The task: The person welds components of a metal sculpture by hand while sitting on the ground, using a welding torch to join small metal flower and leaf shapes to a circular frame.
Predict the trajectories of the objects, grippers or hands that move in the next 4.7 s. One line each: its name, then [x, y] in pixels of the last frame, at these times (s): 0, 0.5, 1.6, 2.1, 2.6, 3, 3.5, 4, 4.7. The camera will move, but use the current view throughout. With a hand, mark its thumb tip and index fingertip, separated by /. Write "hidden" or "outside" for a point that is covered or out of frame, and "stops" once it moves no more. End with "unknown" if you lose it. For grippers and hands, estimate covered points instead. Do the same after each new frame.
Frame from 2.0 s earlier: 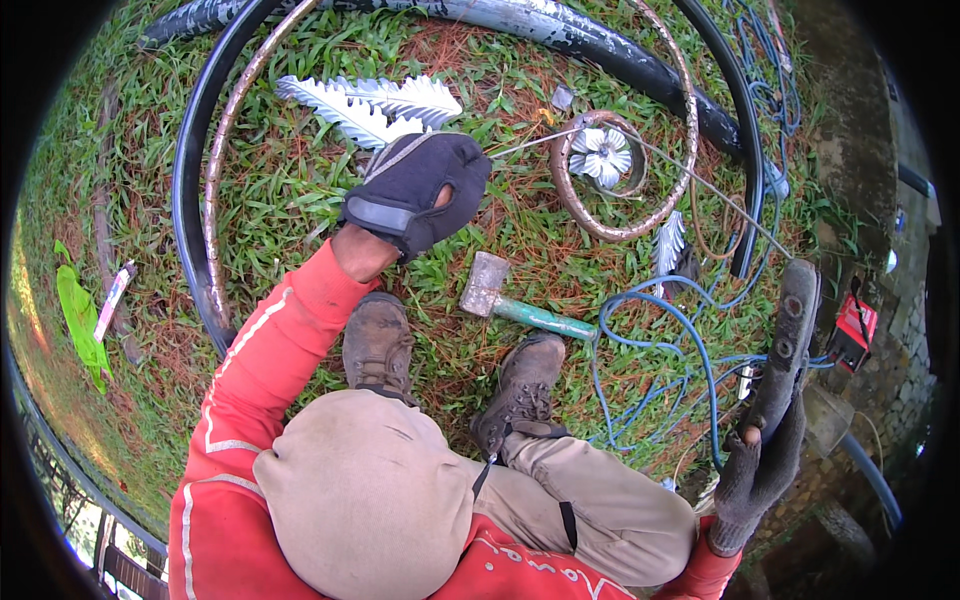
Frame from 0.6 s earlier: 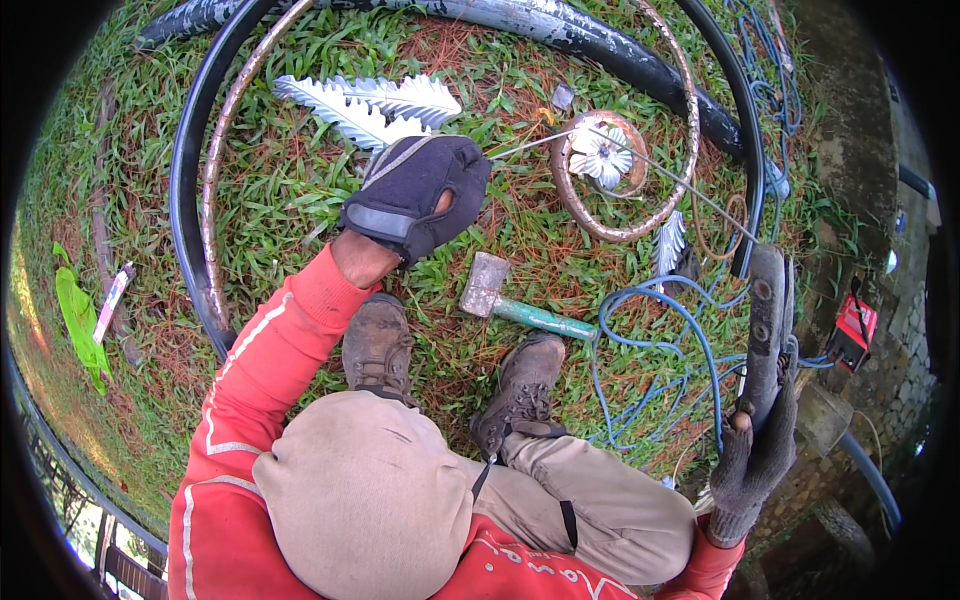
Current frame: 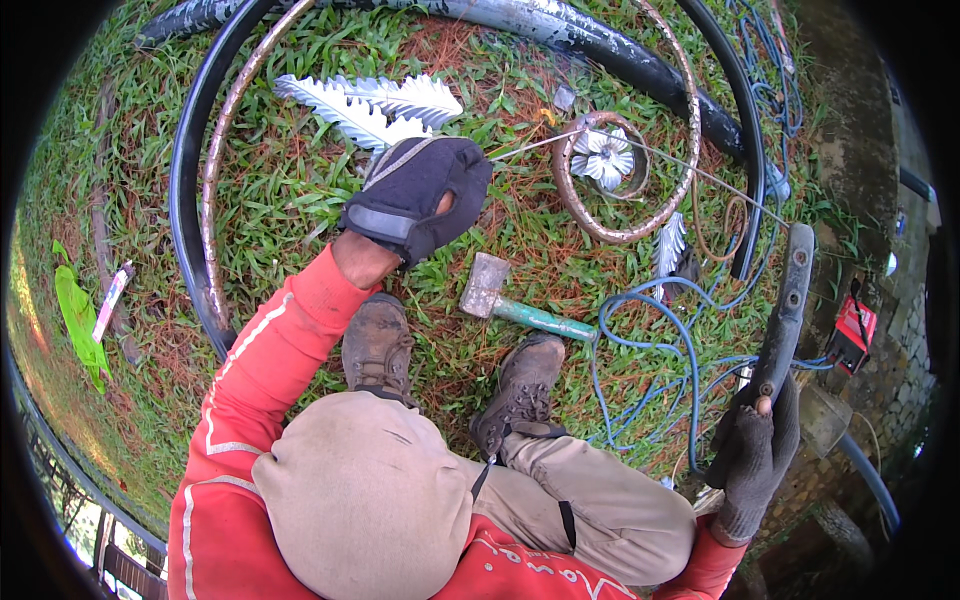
welding electrode holder: [786, 315] [698, 368] [752, 335] [831, 233] [766, 347] [756, 327] [750, 325] [773, 338] [754, 329]
right hand: [753, 408]/[761, 367] [719, 410]/[763, 370] [744, 384]/[762, 365] [807, 305]/[803, 293] [745, 398]/[786, 365] [735, 392]/[763, 374] [733, 389]/[756, 376] [738, 390]/[770, 370] [737, 388]/[759, 384]

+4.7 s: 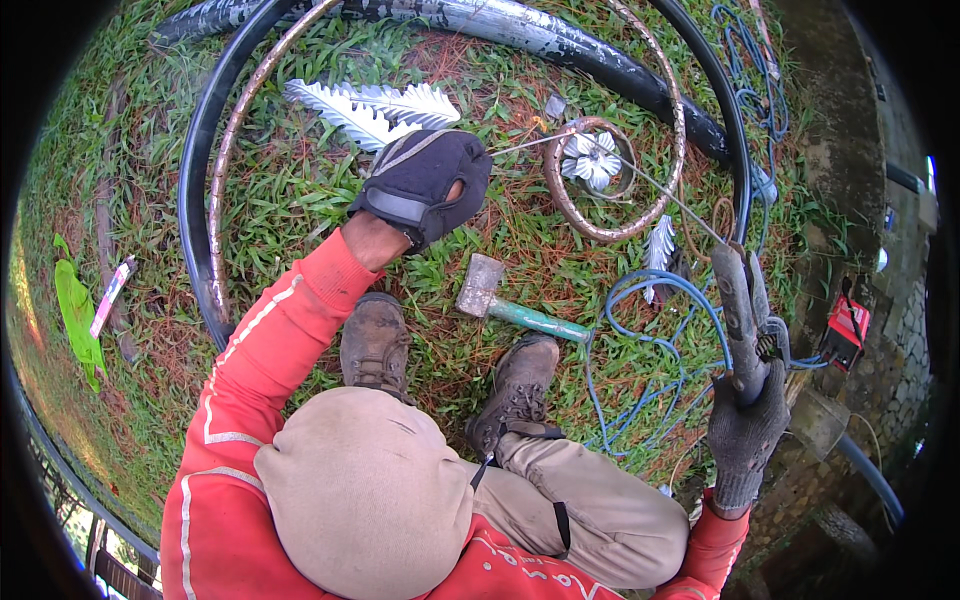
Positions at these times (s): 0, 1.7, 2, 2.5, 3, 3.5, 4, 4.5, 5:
right hand: [729, 376]/[751, 371] [730, 372]/[752, 364] [736, 377]/[761, 354] [729, 374]/[754, 364] [731, 373]/[754, 366] [733, 375]/[760, 346] [732, 371]/[757, 358] stops

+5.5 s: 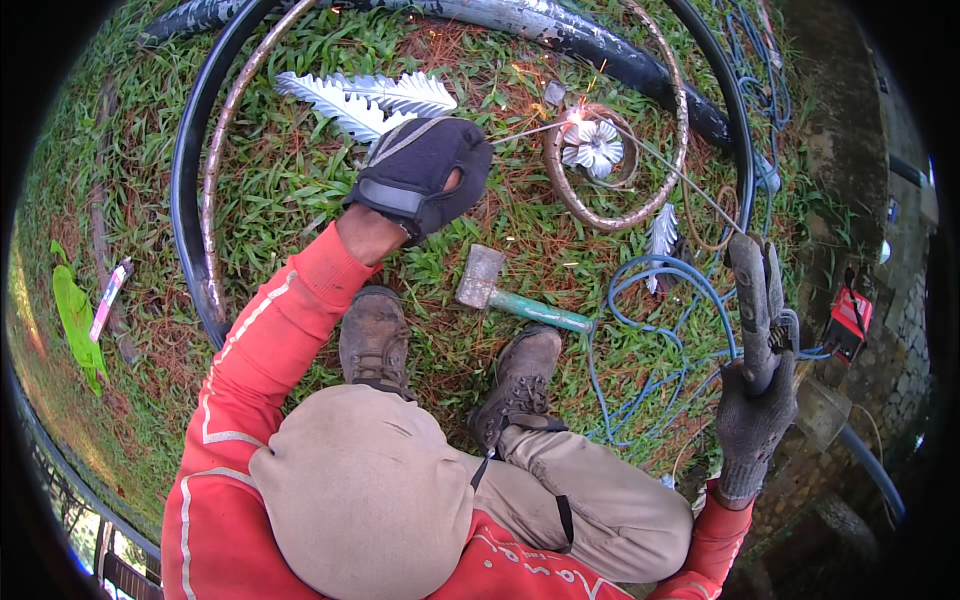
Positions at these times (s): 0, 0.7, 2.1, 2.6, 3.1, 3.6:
welding electrode holder: [754, 307] [745, 309] [743, 307] [809, 311] [834, 376] [796, 382]
thin welding rods: [526, 132] [525, 132] [523, 130] [500, 52] [509, 17] outside
left hand: [483, 148]/[466, 153] [482, 157]/[471, 154] [486, 148]/[468, 147] [457, 86]/[447, 90] [467, 50]/[450, 40] [483, 3]/outside
right hand: [739, 363]/[766, 342] [734, 367]/[755, 353] [731, 364]/[762, 334] [764, 356]/[791, 335] [805, 411]/[820, 409] [762, 398]/[782, 397]

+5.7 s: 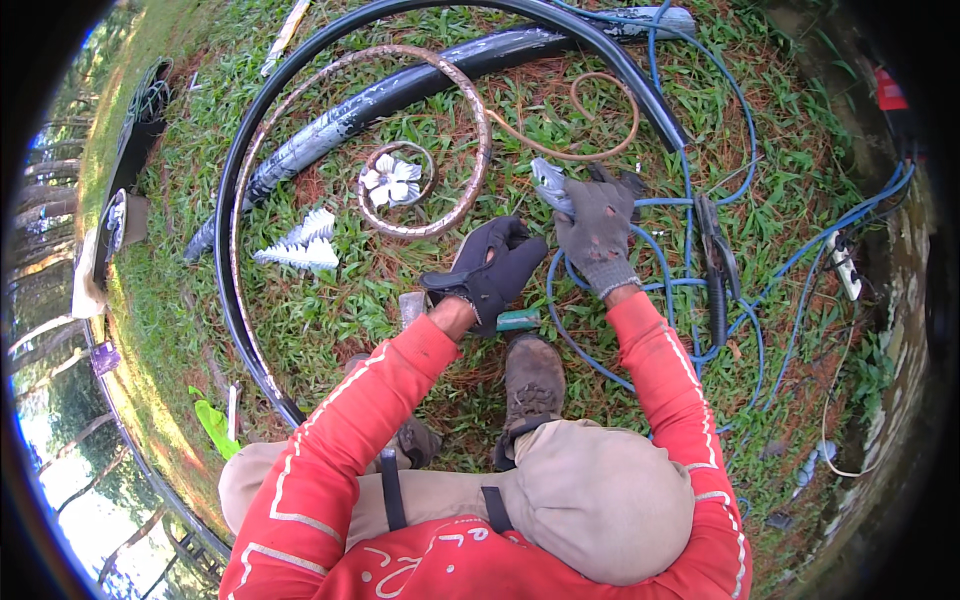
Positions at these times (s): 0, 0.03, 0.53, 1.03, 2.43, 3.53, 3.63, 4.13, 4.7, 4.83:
silver metal leaf: [550, 186] [551, 190] [538, 166] [579, 168] [539, 200] [512, 154] [503, 147] [460, 111] [469, 112] [476, 112]
silver metal leaf: hidden hidden [544, 172] [583, 174] [675, 176] [549, 178] [546, 177] [522, 94] [496, 112] [501, 113]
left hand: [540, 240]/[526, 235] [543, 237]/[530, 233] [544, 206]/[548, 197] [561, 247]/[573, 220] [502, 194]/[516, 183] [527, 183]/[537, 150] [517, 170]/[527, 146] [477, 113]/[472, 121] [475, 152]/[480, 137] [479, 144]/[480, 142]
right hand: [566, 211]/[568, 188] [567, 214]/[568, 190] [548, 221]/[553, 171] [589, 220]/[594, 171] [685, 187]/[694, 180] [546, 194]/[525, 195] [545, 188]/[525, 186] [536, 97]/[535, 99] [509, 121]/[503, 112] [514, 127]/[509, 109]

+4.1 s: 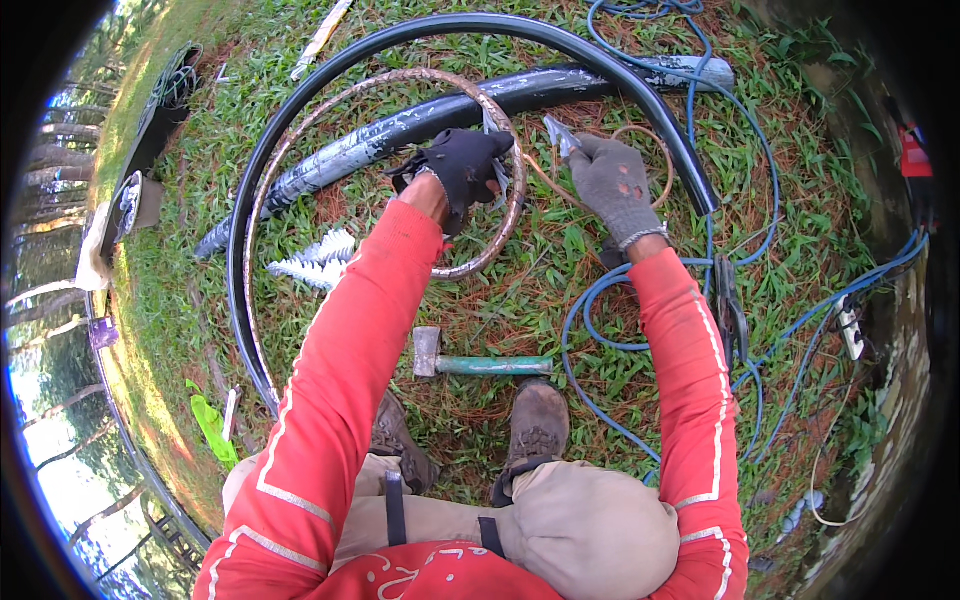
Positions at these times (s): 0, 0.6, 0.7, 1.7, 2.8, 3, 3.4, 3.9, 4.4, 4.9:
silver metal leaf: [561, 139] [532, 153] [537, 155] [540, 156] [551, 170] [552, 172] [553, 174] [531, 153] stops
left hand: [513, 155]/[507, 162] [506, 192]/[512, 176] [510, 183]/[511, 181] [509, 189]/[526, 183] [558, 139]/[528, 147] [563, 143]/[532, 146] [554, 159]/[515, 159] [562, 166]/[535, 183] [561, 158]/[541, 171] [553, 150]/[545, 160]
right hand: [575, 145]/[573, 146] [545, 166]/[538, 154] [549, 172]/[544, 150] [557, 178]/[551, 152] [562, 171]/[548, 150] [564, 176]/[552, 152] [560, 176]/[558, 150] [562, 180]/[564, 158] [560, 176]/[560, 158] [561, 172]/[577, 142]

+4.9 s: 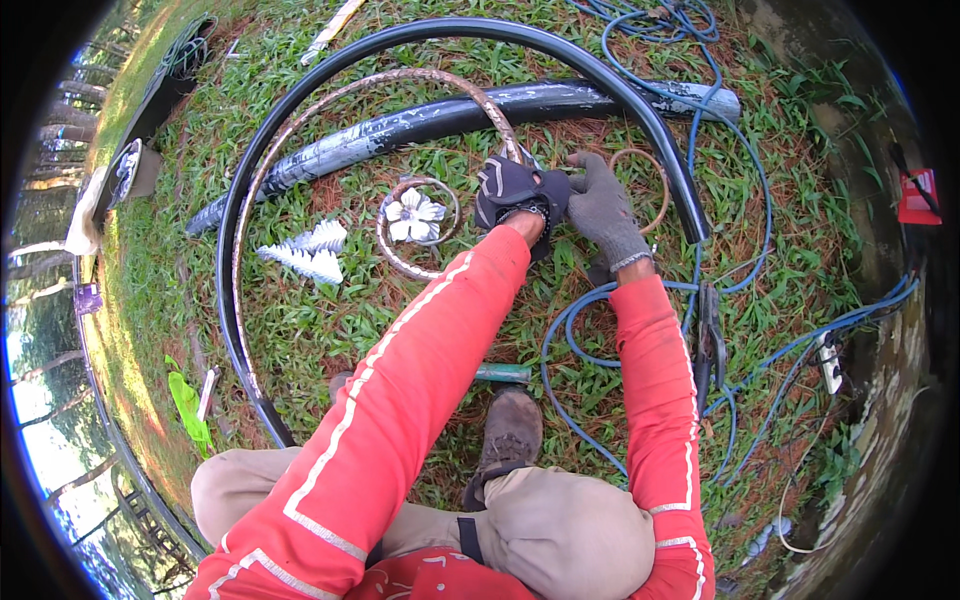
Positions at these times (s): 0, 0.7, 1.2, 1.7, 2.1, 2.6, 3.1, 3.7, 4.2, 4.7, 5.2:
welding electrode holder: [710, 342] [710, 342] [706, 355] [708, 355] [831, 396] hidden [758, 131] [749, 163] stops
left hand: [549, 164]/[541, 172] [541, 164]/[523, 164] [551, 183]/[509, 176] [561, 186]/[512, 174] [554, 188]/[510, 178] [559, 191]/[515, 182] [557, 187]/[505, 170] [544, 190]/[499, 172] [545, 178]/[492, 177] [513, 186]/[515, 186] [516, 181]/[513, 185]
right hand: [555, 186]/[574, 158] [601, 201]/[612, 172] [674, 401]/[721, 389] [683, 389]/[701, 372] [786, 424]/[792, 429] unknown

